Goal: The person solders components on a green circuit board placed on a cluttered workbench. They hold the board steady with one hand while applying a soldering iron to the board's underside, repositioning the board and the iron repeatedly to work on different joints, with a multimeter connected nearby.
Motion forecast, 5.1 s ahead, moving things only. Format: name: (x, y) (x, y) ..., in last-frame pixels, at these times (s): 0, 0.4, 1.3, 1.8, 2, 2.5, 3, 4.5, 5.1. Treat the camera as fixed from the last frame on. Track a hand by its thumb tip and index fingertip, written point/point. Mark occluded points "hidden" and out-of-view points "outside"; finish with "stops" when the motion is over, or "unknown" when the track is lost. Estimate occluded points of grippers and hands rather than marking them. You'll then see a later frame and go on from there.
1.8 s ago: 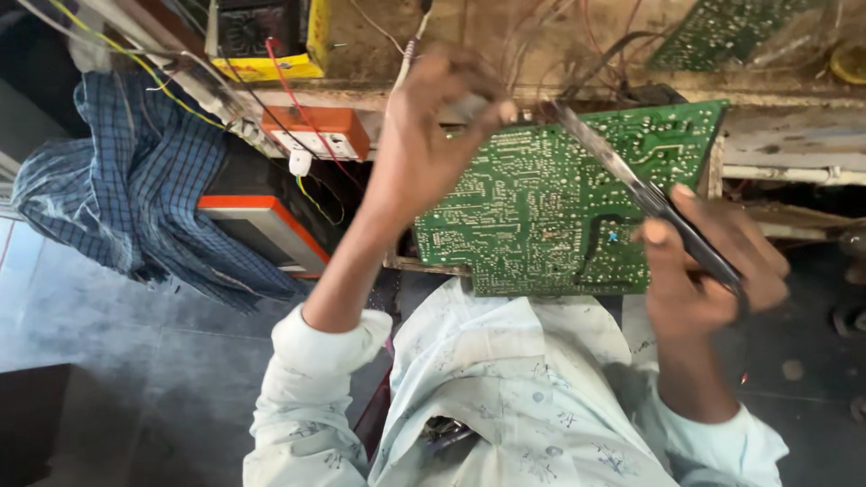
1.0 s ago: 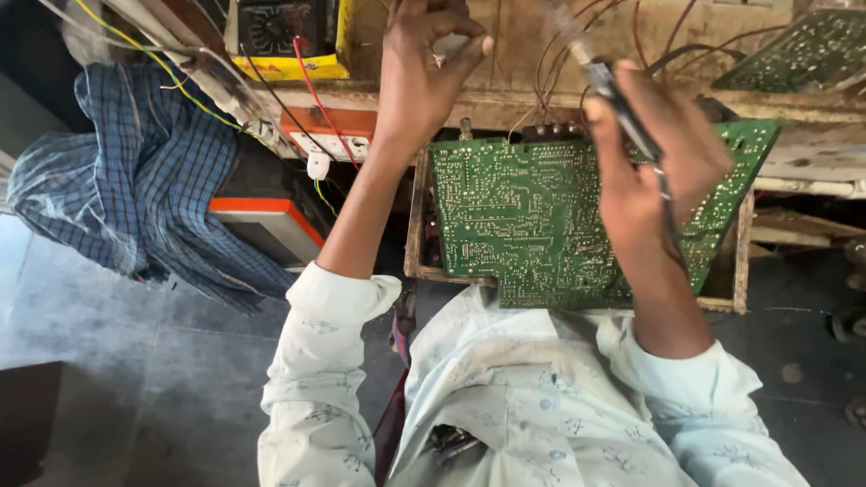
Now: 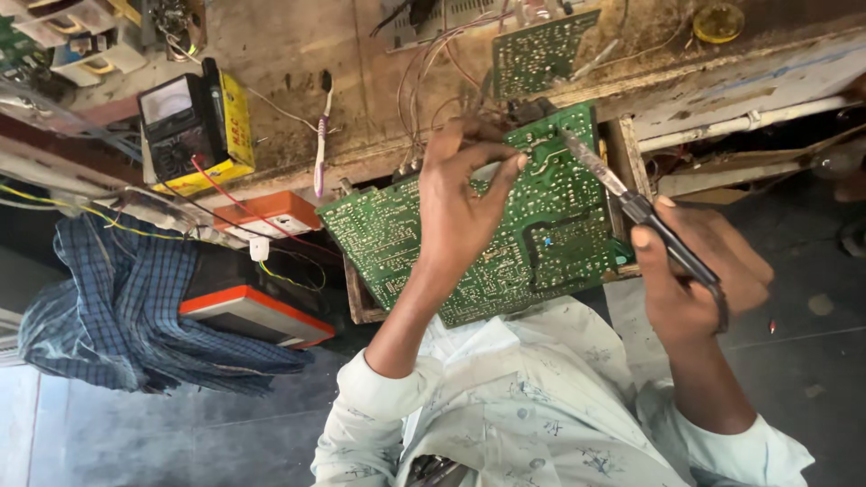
black-handled soldering iron: (640, 211) (622, 214) (608, 211) (595, 215) (597, 213) (589, 215) (595, 214) (600, 211) (608, 204)
right hand: (638, 225)/(665, 200) (621, 231)/(645, 206) (608, 228)/(630, 203) (595, 235)/(617, 210) (593, 230)/(619, 205) (581, 237)/(608, 211) (587, 230)/(618, 204) (593, 224)/(621, 207) (595, 211)/(618, 189)

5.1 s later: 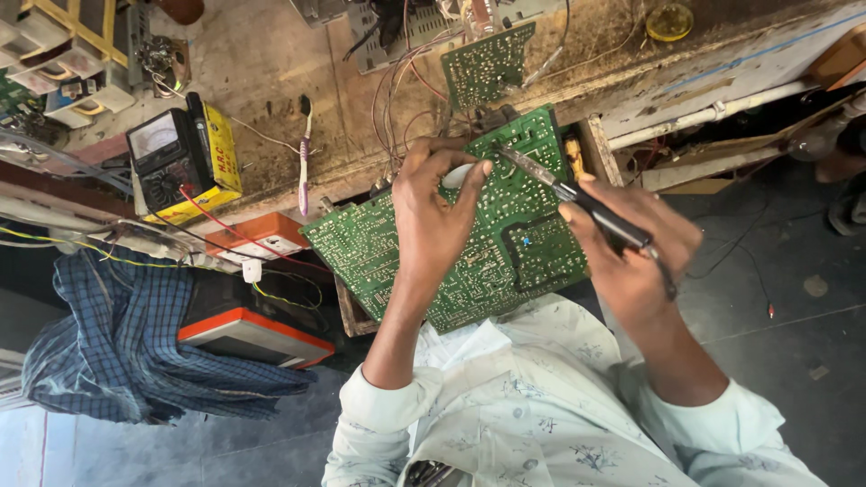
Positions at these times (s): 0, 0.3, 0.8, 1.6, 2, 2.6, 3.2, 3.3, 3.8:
black-handled soldering iron: (574, 196) (572, 200) (579, 197) (577, 201) (576, 207) (583, 191) (586, 192) (586, 193) (662, 201)
left hand: (486, 164)/(472, 162) (487, 165)/(472, 163) (483, 169)/(475, 162) (488, 179)/(481, 167) (489, 180)/(481, 169) (484, 175)/(474, 169) (491, 180)/(480, 173) (490, 180)/(480, 173) (546, 173)/(538, 168)
right hand: (563, 204)/(581, 181) (555, 211)/(578, 180) (574, 209)/(594, 185) (578, 216)/(596, 190) (573, 221)/(590, 190) (585, 206)/(603, 174) (591, 209)/(605, 180) (592, 210)/(605, 181) (668, 216)/(684, 188)

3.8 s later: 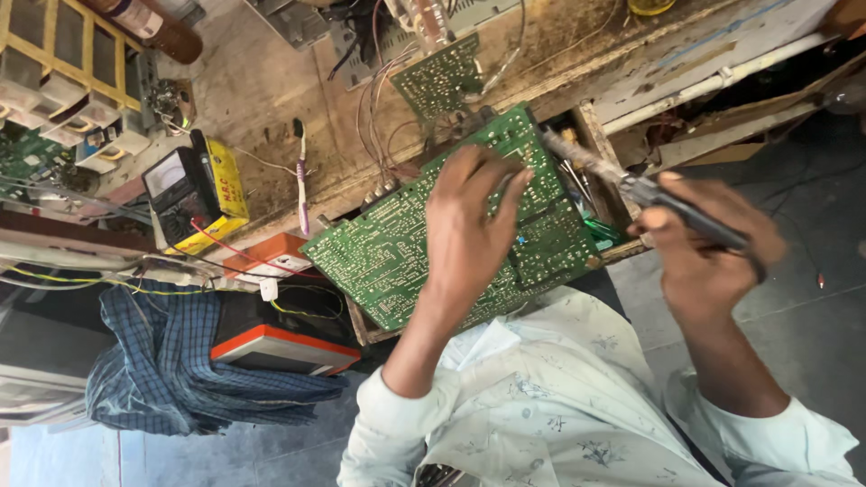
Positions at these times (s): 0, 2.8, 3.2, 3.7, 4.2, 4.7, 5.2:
black-handled soldering iron: (644, 191) (805, 94) (698, 158) (594, 194) (570, 202) (567, 200) (561, 201)
thin solder wire: hidden hidden (503, 161) (474, 159) (473, 155) stops
right hand: (652, 205)/(666, 175) (812, 123)/(836, 97) (733, 185)/(741, 146) (613, 209)/(619, 188) (581, 220)/(593, 191) (578, 218)/(592, 190) (570, 219)/(582, 194)

